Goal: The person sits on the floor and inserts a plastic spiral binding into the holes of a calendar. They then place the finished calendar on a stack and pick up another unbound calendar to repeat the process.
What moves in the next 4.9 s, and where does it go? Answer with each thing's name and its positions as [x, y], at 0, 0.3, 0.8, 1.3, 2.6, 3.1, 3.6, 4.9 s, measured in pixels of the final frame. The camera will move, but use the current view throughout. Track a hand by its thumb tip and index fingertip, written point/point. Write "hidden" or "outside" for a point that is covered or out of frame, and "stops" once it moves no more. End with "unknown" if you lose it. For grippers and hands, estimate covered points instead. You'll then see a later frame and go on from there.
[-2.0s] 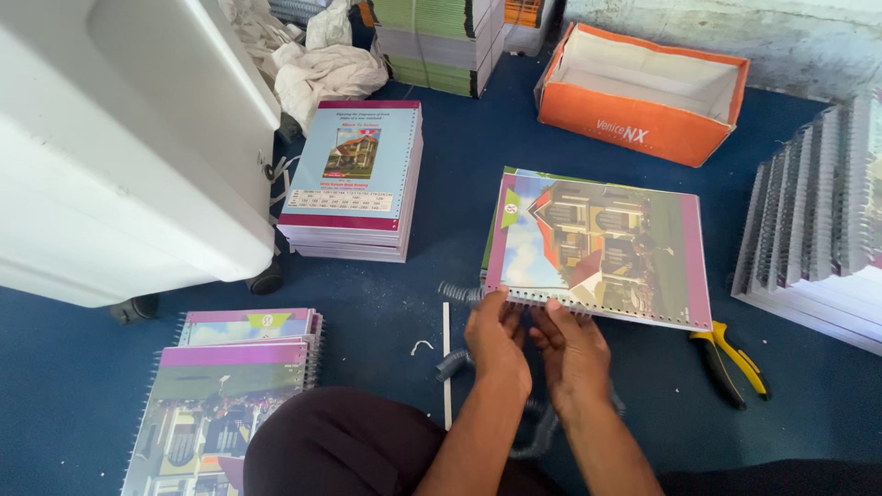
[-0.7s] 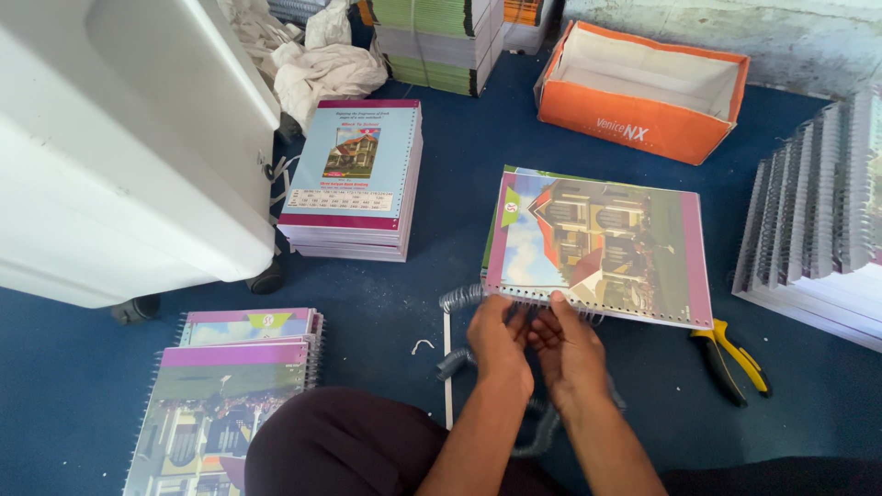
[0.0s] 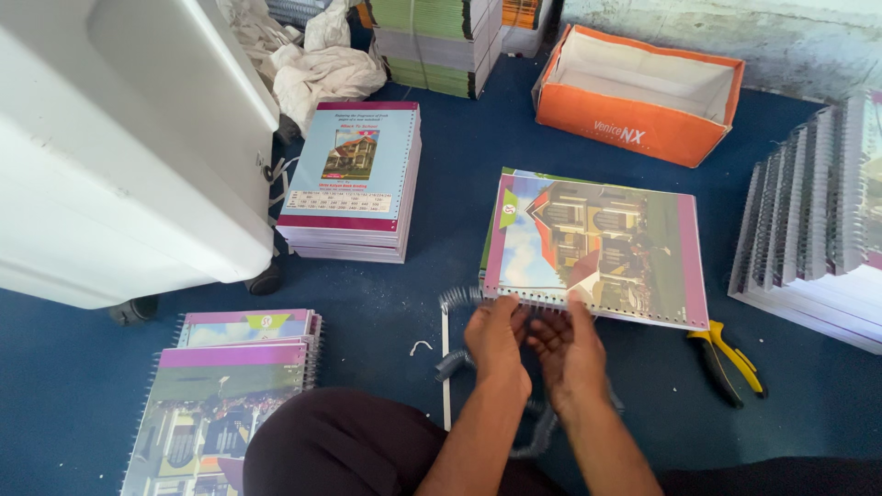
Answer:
left hand: [512, 294]/[511, 296] [506, 287]/[506, 297] [511, 291]/[507, 298] [509, 285]/[512, 296] [495, 285]/[500, 292] [495, 314]/[493, 297] [501, 300]/[501, 291] [510, 277]/[513, 292]
right hand: [578, 301]/[559, 308] [602, 297]/[571, 306] [602, 299]/[580, 305] [569, 308]/[571, 292] [571, 302]/[570, 301] [578, 298]/[566, 299] [575, 301]/[571, 307] [596, 307]/[592, 298]

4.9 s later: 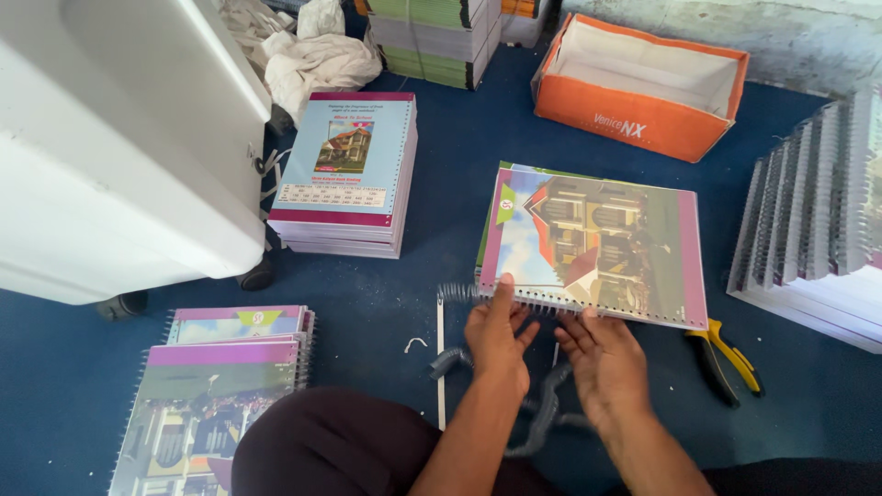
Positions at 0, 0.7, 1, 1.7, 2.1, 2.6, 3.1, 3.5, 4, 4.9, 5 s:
right hand: [592, 310]/[588, 301] [589, 310]/[591, 306] [606, 298]/[582, 319] [586, 303]/[582, 308] [584, 314]/[583, 306] [618, 304]/[587, 308] [595, 307]/[576, 302] [589, 297]/[572, 316] [575, 306]/[567, 314] [583, 309]/[573, 305] [582, 312]/[585, 306]

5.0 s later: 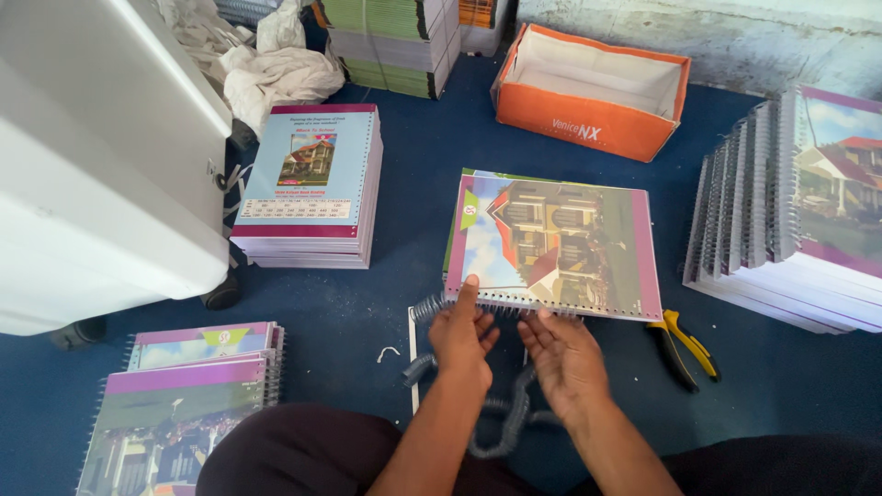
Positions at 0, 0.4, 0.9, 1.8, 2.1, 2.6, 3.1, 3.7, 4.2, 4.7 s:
left hand: [471, 283]/[470, 304] [472, 288]/[476, 302] [473, 292]/[477, 293] [472, 293]/[475, 291] [475, 281]/[478, 301] [476, 288]/[471, 302] [477, 294]/[479, 296] [509, 302]/[500, 294] [469, 290]/[472, 288] [471, 275]/[480, 289]
right hand: [545, 310]/[548, 304] [550, 298]/[539, 309] [556, 297]/[540, 312] [583, 293]/[553, 307] [557, 303]/[554, 293] [553, 306]/[547, 299] [565, 297]/[547, 304] [554, 300]/[540, 305] [548, 300]/[540, 312] [580, 299]/[554, 308]

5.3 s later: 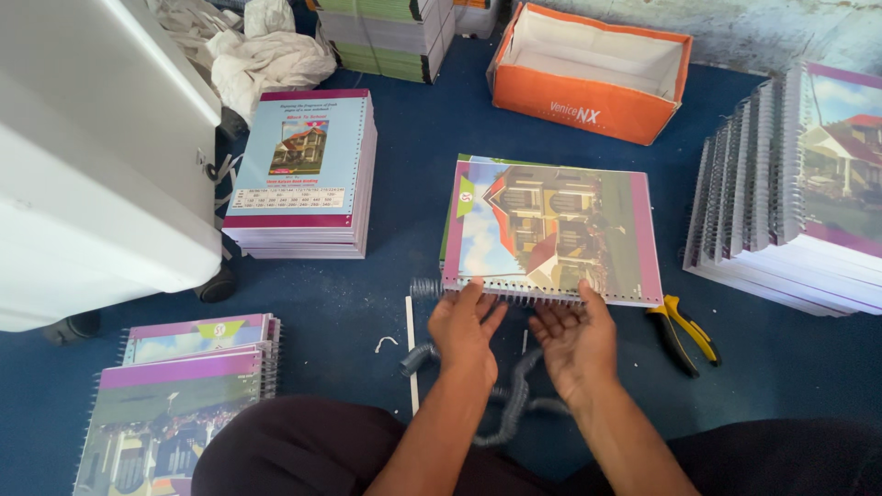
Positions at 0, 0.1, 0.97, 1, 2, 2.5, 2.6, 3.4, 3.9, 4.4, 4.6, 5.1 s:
left hand: [476, 282]/[474, 283] [479, 277]/[473, 291] [480, 278]/[485, 278] [477, 279]/[484, 276] [476, 286]/[475, 283] [470, 283]/[475, 276] [477, 287]/[479, 279] [475, 287]/[476, 280] [477, 284]/[474, 276] [468, 283]/[471, 277] [477, 274]/[475, 289] [476, 311]/[470, 292]
right hand: [586, 285]/[558, 290] [581, 286]/[566, 284] [564, 295]/[558, 292] [565, 294]/[557, 294] [576, 282]/[548, 295] [557, 293]/[552, 294] [557, 285]/[550, 297] [586, 285]/[557, 295] [600, 284]/[569, 294] [578, 283]/[568, 301] [575, 296]/[564, 290] [573, 282]/[563, 298]

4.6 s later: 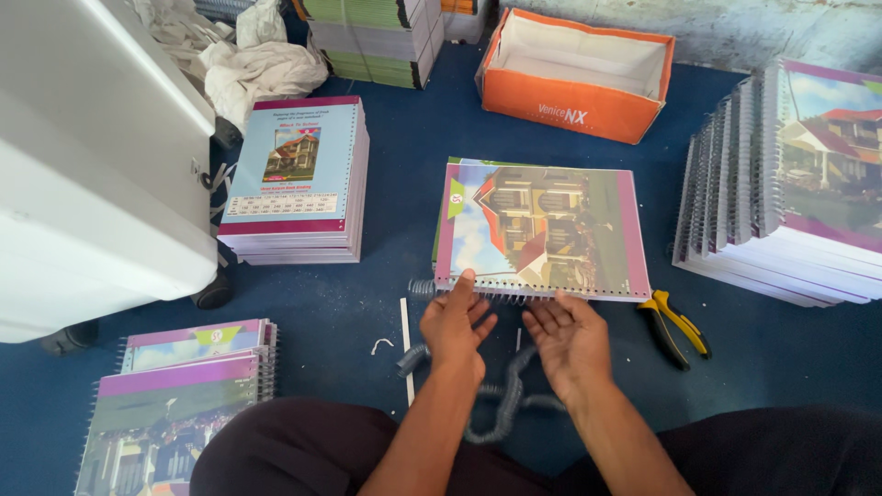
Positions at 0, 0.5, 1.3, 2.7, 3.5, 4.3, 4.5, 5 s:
left hand: [467, 275]/[465, 291] [467, 313]/[461, 294] [474, 280]/[466, 290] [462, 276]/[468, 278] [475, 285]/[474, 279] [474, 273]/[473, 295] [464, 274]/[470, 280] [474, 272]/[475, 295]
right hand: [563, 294]/[552, 290] [561, 281]/[552, 297] [600, 290]/[564, 286] [557, 292]/[552, 292] [563, 283]/[551, 297] [553, 292]/[546, 287] stops

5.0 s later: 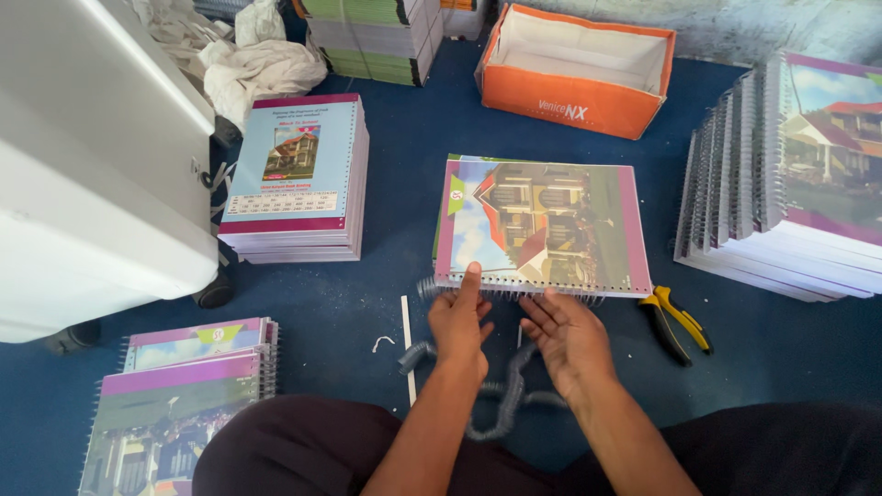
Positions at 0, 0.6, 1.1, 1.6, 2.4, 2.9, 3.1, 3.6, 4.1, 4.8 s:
right hand: [553, 289]/[543, 287] [603, 280]/[572, 284] [606, 285]/[581, 282] [567, 291]/[565, 286] [562, 284]/[558, 291] [574, 287]/[566, 286] [576, 277]/[560, 292] [563, 289]/[559, 292] [563, 291]/[556, 289] [615, 284]/[587, 289]

